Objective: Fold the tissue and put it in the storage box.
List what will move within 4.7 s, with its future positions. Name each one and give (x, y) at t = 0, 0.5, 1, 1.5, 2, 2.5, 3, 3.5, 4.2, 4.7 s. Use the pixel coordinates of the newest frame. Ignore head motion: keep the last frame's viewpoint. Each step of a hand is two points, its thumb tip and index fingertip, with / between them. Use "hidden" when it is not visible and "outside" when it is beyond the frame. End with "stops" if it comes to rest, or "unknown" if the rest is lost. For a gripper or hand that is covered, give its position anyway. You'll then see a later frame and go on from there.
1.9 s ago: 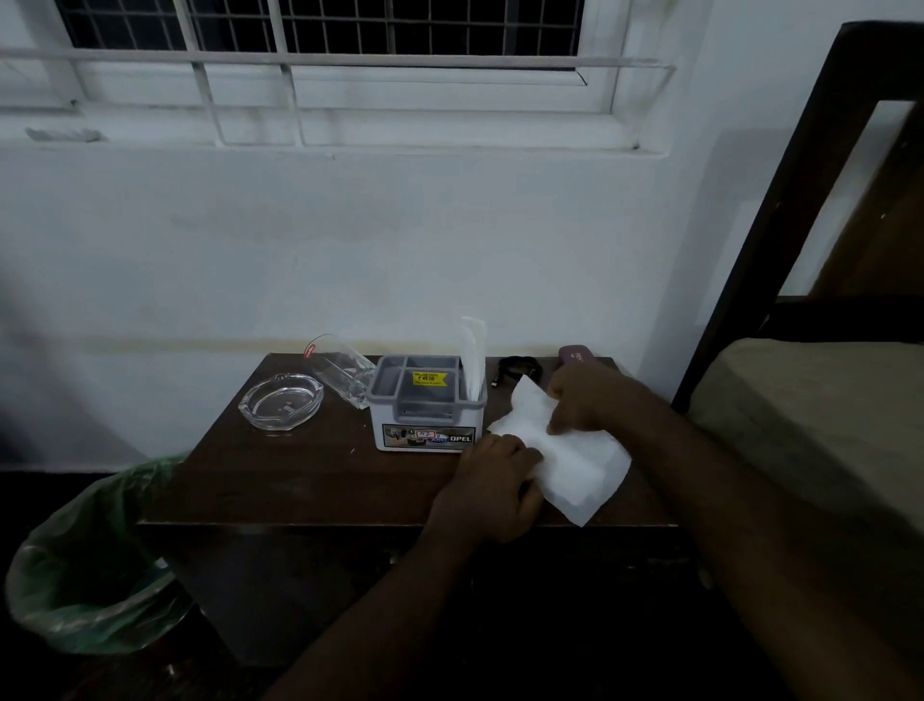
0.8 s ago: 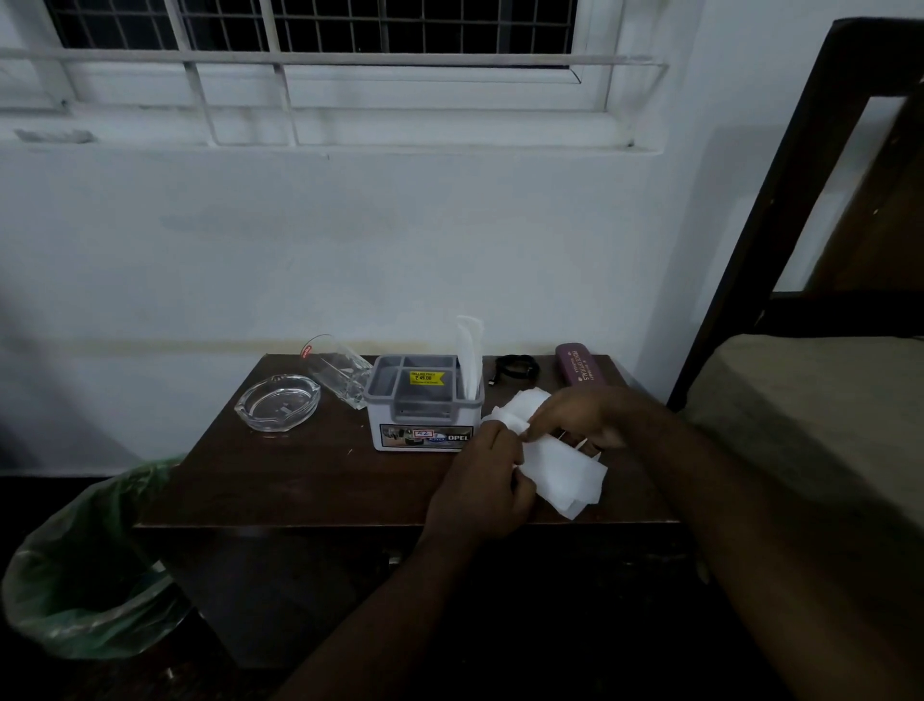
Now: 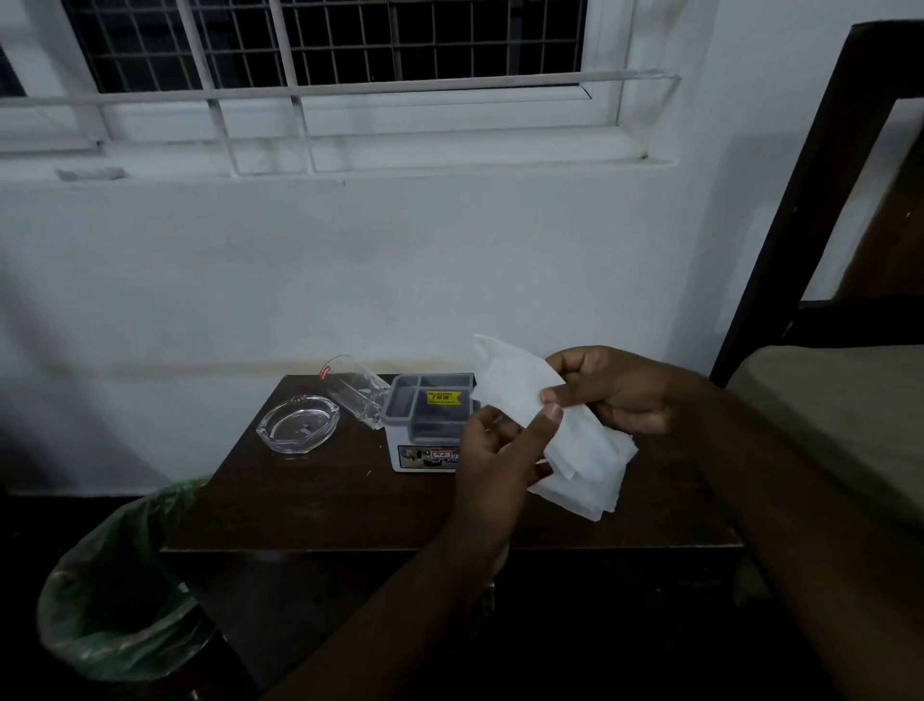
white paper tissue: (537, 405) (458, 353) (469, 307) (452, 332) (458, 340) (457, 352) (444, 353) stops
white paper tissue: (589, 480) (589, 480) (589, 480) (589, 480) (589, 480) (589, 480) (589, 480) (567, 451) (574, 477) (581, 475)
left hand: (558, 412)/(530, 396) (468, 354)/(446, 312) (454, 343)/(432, 274) (419, 365)/(434, 367) (432, 370)/(443, 364) (429, 381)/(443, 383) (433, 363)/(430, 355) (554, 504)/(561, 491) (550, 501)/(548, 491) (552, 503)/(544, 487)
right hand: (545, 403)/(532, 393) (447, 312)/(452, 339) (450, 307)/(454, 286) (440, 318)/(429, 301) (452, 327)/(455, 287) (443, 341)/(445, 317) (527, 312)/(532, 312) (590, 445)/(625, 449) (591, 482)/(576, 469) (565, 461)/(574, 455)

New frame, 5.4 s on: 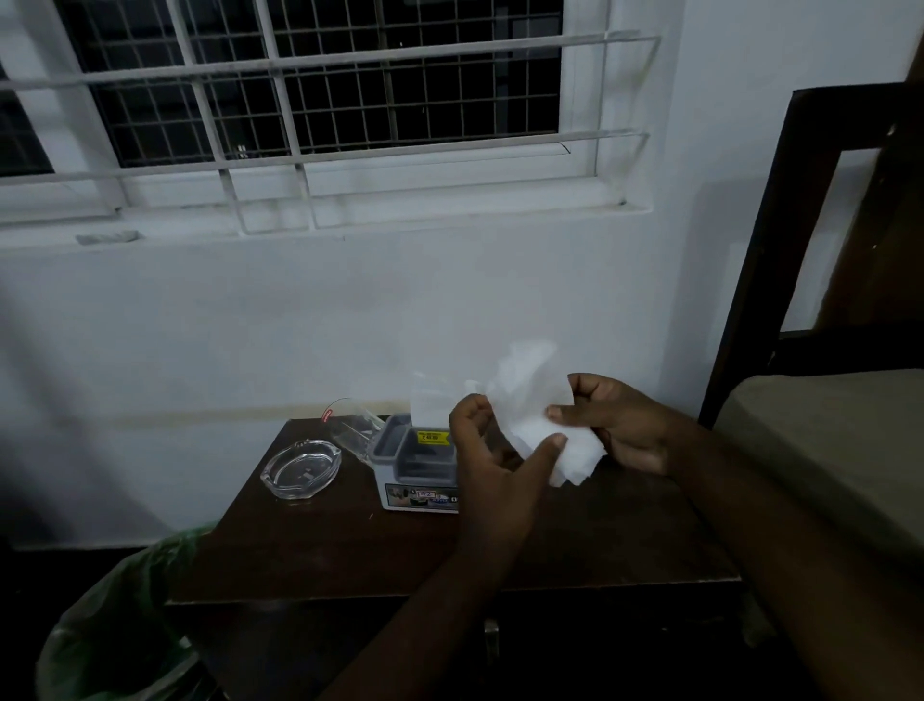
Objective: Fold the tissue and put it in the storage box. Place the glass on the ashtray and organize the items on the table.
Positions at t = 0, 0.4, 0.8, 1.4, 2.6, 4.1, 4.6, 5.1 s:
white paper tissue: (541, 415) (470, 421) (408, 422) (377, 378) (378, 385) (406, 373) stops
grey plastic storage box: (424, 464) (424, 464) (424, 464) (424, 464) (424, 464) (452, 428) (449, 414) (435, 407)
left hand: (560, 439)/(497, 392) (460, 428)/(432, 425) (401, 417)/(392, 432) (382, 421)/(367, 388) (373, 439)/(375, 399) (444, 468)/(418, 403) (447, 453)/(421, 391) (374, 448)/(313, 400)
right hand: (549, 413)/(534, 398) (475, 409)/(494, 398) (428, 403)/(436, 399) (419, 408)/(400, 372) (435, 406)/(416, 382) (473, 492)/(480, 409) (477, 474)/(477, 398) (439, 438)/(453, 373)

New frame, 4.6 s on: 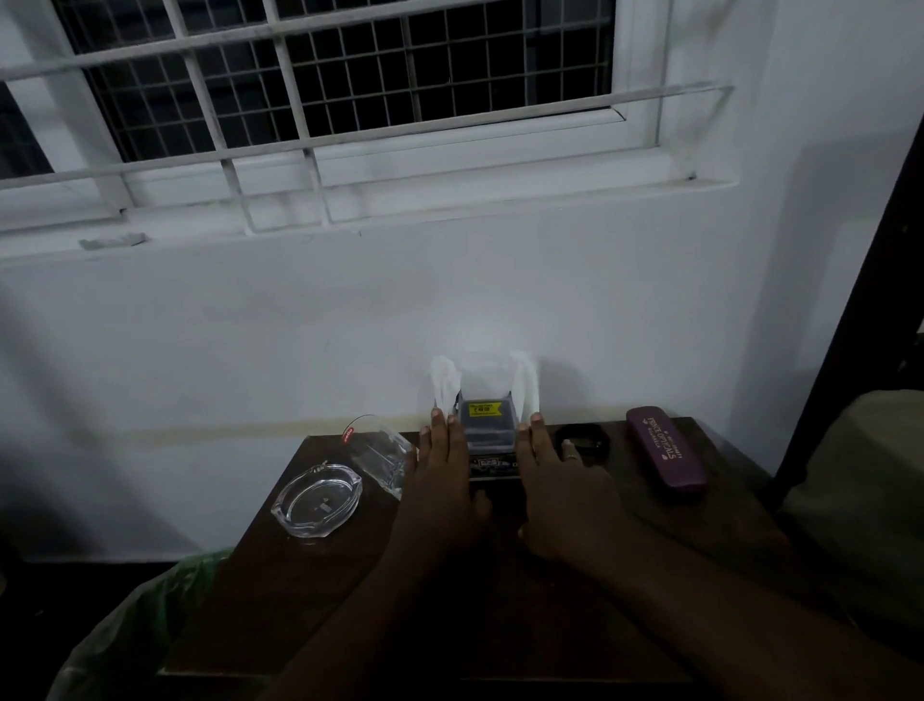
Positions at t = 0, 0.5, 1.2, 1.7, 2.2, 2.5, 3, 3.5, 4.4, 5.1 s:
grey plastic storage box: (487, 441) (471, 437) (454, 437) (454, 437) (454, 437) (454, 437) (454, 437) (481, 440) stops
clear drinking glass: (380, 454) (380, 454) (368, 456) (322, 403) (347, 421) stops
clear glass ashtray: (318, 500) (318, 500) (323, 493) (363, 454) stops
left hand: (484, 486)/(452, 411) (398, 483)/(326, 425) (349, 515)/(260, 466) (394, 462)/(316, 435) (392, 465)/(315, 435) (394, 464)/(324, 435) (386, 449)/(310, 434) (460, 463)/(430, 422) (454, 474)/(418, 432) (456, 471)/(425, 430)
right hand: (521, 514)/(520, 420) (476, 475)/(491, 392) (346, 461)/(383, 439) (304, 410)/(351, 367) (330, 433)/(370, 385) (334, 434)/(372, 384) (382, 486)/(389, 405) (511, 492)/(525, 433) (557, 464)/(561, 402) (630, 452)/(668, 426)

